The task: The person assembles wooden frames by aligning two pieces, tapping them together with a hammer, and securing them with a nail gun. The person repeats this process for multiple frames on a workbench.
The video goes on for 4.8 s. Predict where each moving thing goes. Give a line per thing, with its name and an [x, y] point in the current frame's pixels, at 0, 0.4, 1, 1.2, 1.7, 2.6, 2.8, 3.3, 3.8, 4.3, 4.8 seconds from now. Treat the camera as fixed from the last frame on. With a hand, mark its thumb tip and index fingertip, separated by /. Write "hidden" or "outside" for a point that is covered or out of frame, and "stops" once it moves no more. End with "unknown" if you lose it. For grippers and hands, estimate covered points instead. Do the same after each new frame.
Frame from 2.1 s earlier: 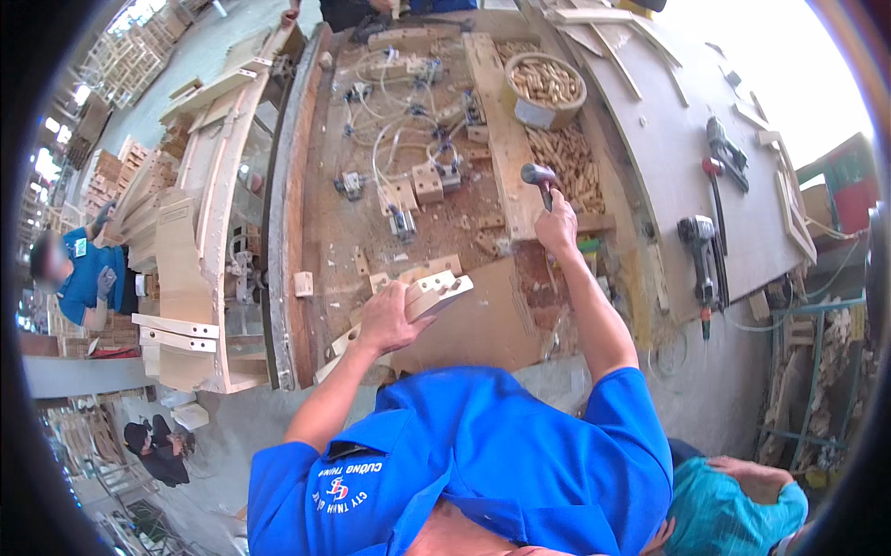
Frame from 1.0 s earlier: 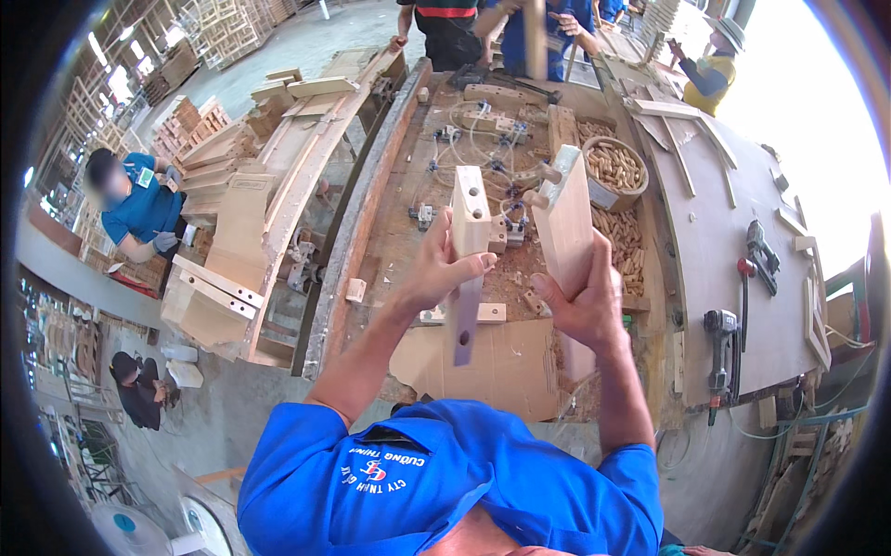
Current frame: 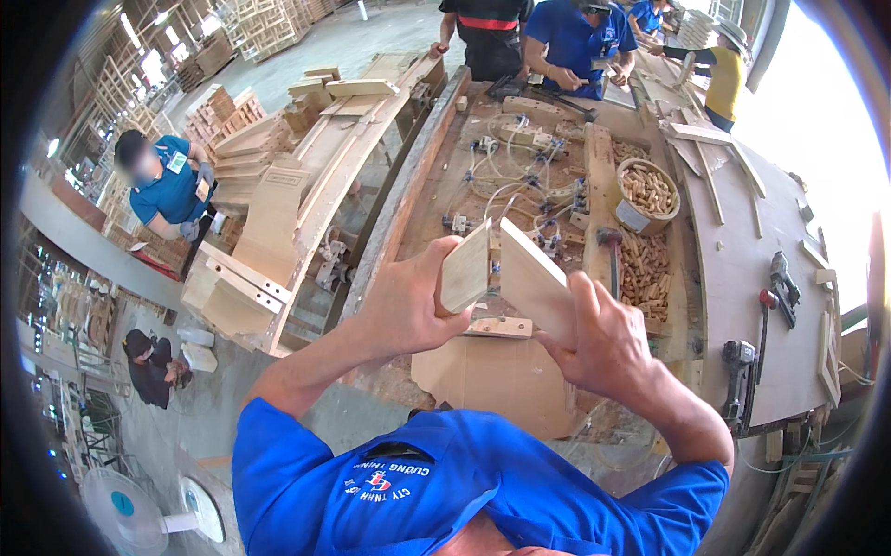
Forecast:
long mitered wooden rail with dowels: [540, 286] [538, 355] [515, 391] [510, 379] [533, 278] [495, 309] [487, 309] [483, 312] [484, 311] [485, 312] [490, 307]
short mitered wooden piece with holes: [464, 271] [437, 348] [445, 392] [447, 382] [578, 165] [577, 261] stops
left hand: [465, 311]/[456, 246] [445, 393]/[452, 343] [463, 426]/[455, 386] [470, 407]/[463, 372] [491, 322]/[486, 271] [479, 323]/[483, 293] [447, 315]/[457, 289] [420, 310]/[438, 297] [420, 312]/[439, 295] [420, 310]/[439, 295] [439, 305]/[437, 291]
right hand: [552, 341]/[569, 285] [515, 382]/[519, 345] [515, 414]/[532, 380] [512, 397]/[525, 365] [589, 243]/[576, 239] [542, 331]/[534, 333] [560, 329]/[559, 329] [610, 288]/[635, 276] unknown

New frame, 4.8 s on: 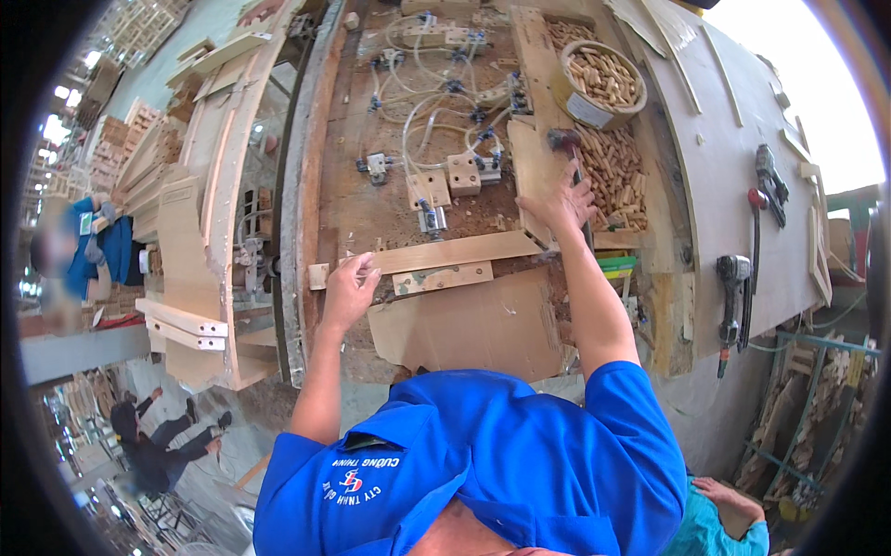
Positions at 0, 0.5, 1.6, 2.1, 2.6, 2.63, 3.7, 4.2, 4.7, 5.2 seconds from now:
left hand: [378, 272]/[372, 254] [373, 172]/[362, 161] [396, 222]/[390, 215] [427, 342]/[423, 336] [429, 330]/[424, 328] [428, 330]/[424, 328] [411, 332]/[403, 339] [412, 331]/[402, 338] [411, 333]/[402, 338] [436, 328]/[428, 331]
right hand: [523, 203]/[579, 159] [519, 204]/[577, 159] [521, 203]/[576, 161] [520, 275]/[527, 254] [533, 352]/[541, 333] [535, 350]/[544, 331] [537, 344]/[556, 318] [534, 344]/[556, 317] [538, 341]/[556, 320] [628, 326]/[630, 330]

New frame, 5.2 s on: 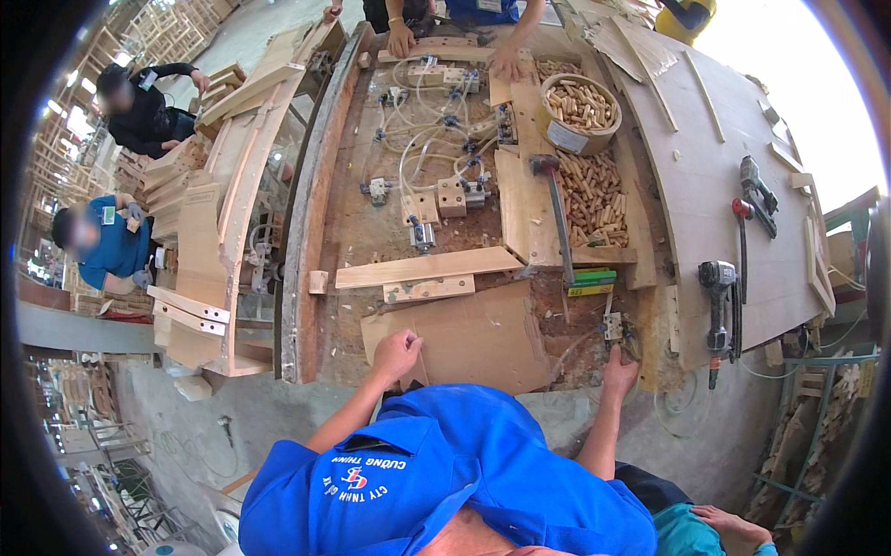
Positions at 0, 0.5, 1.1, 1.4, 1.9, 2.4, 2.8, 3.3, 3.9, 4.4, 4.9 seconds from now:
left hand: [423, 339]/[416, 342] [428, 338]/[419, 341] [433, 338]/[422, 342] [430, 339]/[419, 343] [432, 339]/[420, 343] [431, 339]/[419, 343] [431, 338]/[420, 341] [432, 337]/[420, 341] [424, 294]/[415, 299] [380, 195]/[367, 192] [375, 192]/[372, 197]

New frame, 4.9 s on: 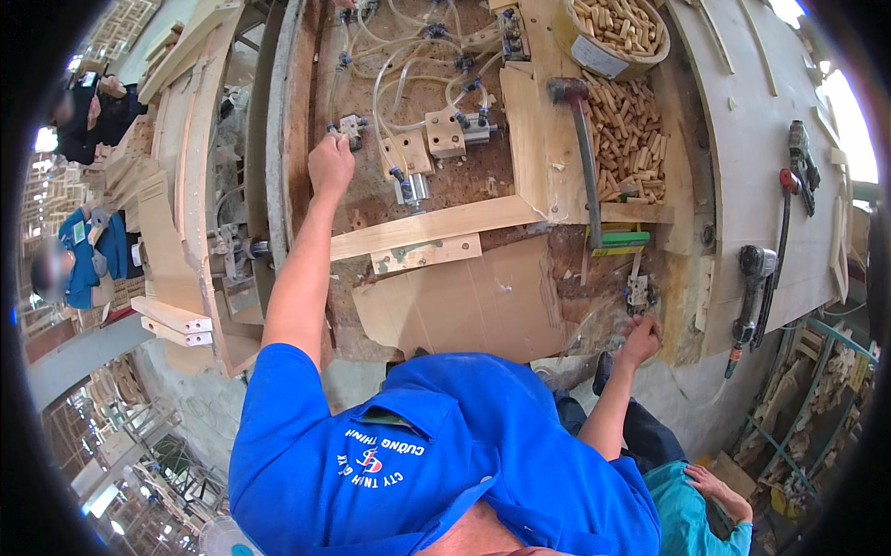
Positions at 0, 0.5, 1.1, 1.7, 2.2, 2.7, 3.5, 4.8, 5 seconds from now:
left hand: [346, 133]/[343, 139] [346, 133]/[340, 141] [343, 138]/[343, 140] [347, 138]/[345, 140] [347, 129]/[341, 137] [351, 137]/[346, 138] [368, 230]/[364, 221] [442, 309]/[440, 293] [444, 308]/[442, 292]
right hand: [652, 311]/[646, 314] [654, 312]/[647, 319] [653, 314]/[647, 320] [652, 311]/[646, 316] [652, 310]/[647, 316] [651, 309]/[646, 312] [651, 311]/[639, 311] [645, 294]/[643, 310] [643, 300]/[642, 313]

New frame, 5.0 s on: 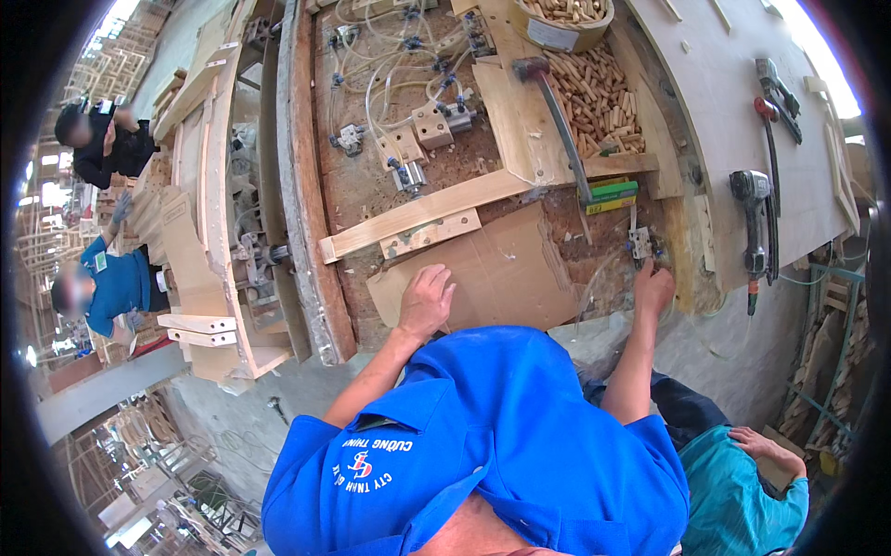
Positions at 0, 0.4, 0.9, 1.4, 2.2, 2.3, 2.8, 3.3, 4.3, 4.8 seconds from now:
hammer: [562, 124] [562, 124] [550, 104] [527, 102] [510, 221] [505, 212] [538, 94] stops
gray pneumatic nail gun: [756, 221] [756, 221] [756, 221] [756, 221] [756, 221] [756, 221] [756, 221] [756, 221] [767, 216] [587, 210]
left hand: [453, 287]/[449, 272] [412, 249]/[388, 223] [422, 247]/[396, 221] [425, 246]/[399, 218] [422, 247]/[396, 220] [420, 248]/[394, 221] [420, 250]/[394, 221] [431, 239]/[405, 214] [489, 265]/[479, 247] [545, 249]/[543, 234]
right hand: [648, 254]/[651, 269] [568, 158]/[583, 152] [537, 104]/[542, 115] [526, 114]/[546, 113] [524, 242]/[537, 243] [517, 245]/[531, 244] [547, 132]/[558, 124] [640, 131]/[650, 109] [773, 192]/[765, 195] [614, 178]/[591, 190]

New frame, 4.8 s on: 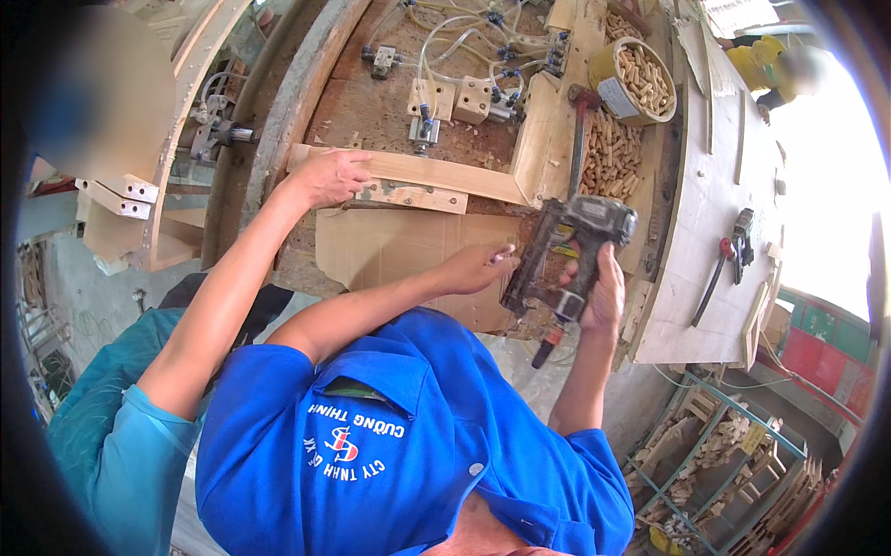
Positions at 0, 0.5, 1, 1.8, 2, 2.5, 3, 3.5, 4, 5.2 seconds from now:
gray pneumatic nail gun: [574, 253] [546, 224] [545, 221] [545, 218] [544, 218] [675, 304] [689, 313] stops
left hand: [514, 264]/[511, 248] [518, 245]/[512, 240] [522, 244]/[514, 240] [521, 246]/[509, 247] [523, 245]/[510, 246] [460, 159]/[452, 141] [389, 59]/[386, 59] [384, 45]/[379, 44] [374, 99]/[367, 93] [405, 248]/[402, 241]
right hand: [612, 242]/[585, 238] [573, 202]/[551, 206] [565, 200]/[548, 205] [563, 196]/[545, 205] [563, 195]/[545, 203] [690, 293]/[684, 291] [686, 302]/[705, 303] [590, 308]/[592, 307] [586, 319]/[587, 316] [584, 312]/[590, 309]

